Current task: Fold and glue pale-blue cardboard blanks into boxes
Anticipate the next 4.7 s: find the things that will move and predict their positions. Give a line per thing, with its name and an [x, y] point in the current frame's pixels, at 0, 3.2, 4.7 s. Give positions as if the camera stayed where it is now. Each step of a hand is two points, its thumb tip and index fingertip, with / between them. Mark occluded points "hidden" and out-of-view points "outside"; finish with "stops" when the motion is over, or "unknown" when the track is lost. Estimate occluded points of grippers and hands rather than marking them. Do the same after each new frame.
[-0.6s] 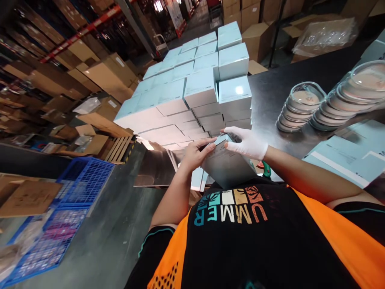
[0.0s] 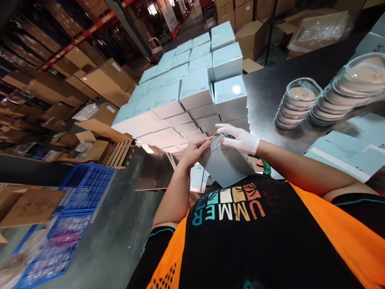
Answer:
folded pale-blue cardboard box: [224, 163] [231, 81] [231, 81]
right hand: [219, 141]/[214, 134] [264, 161]/[261, 156] [233, 141]/[221, 118]

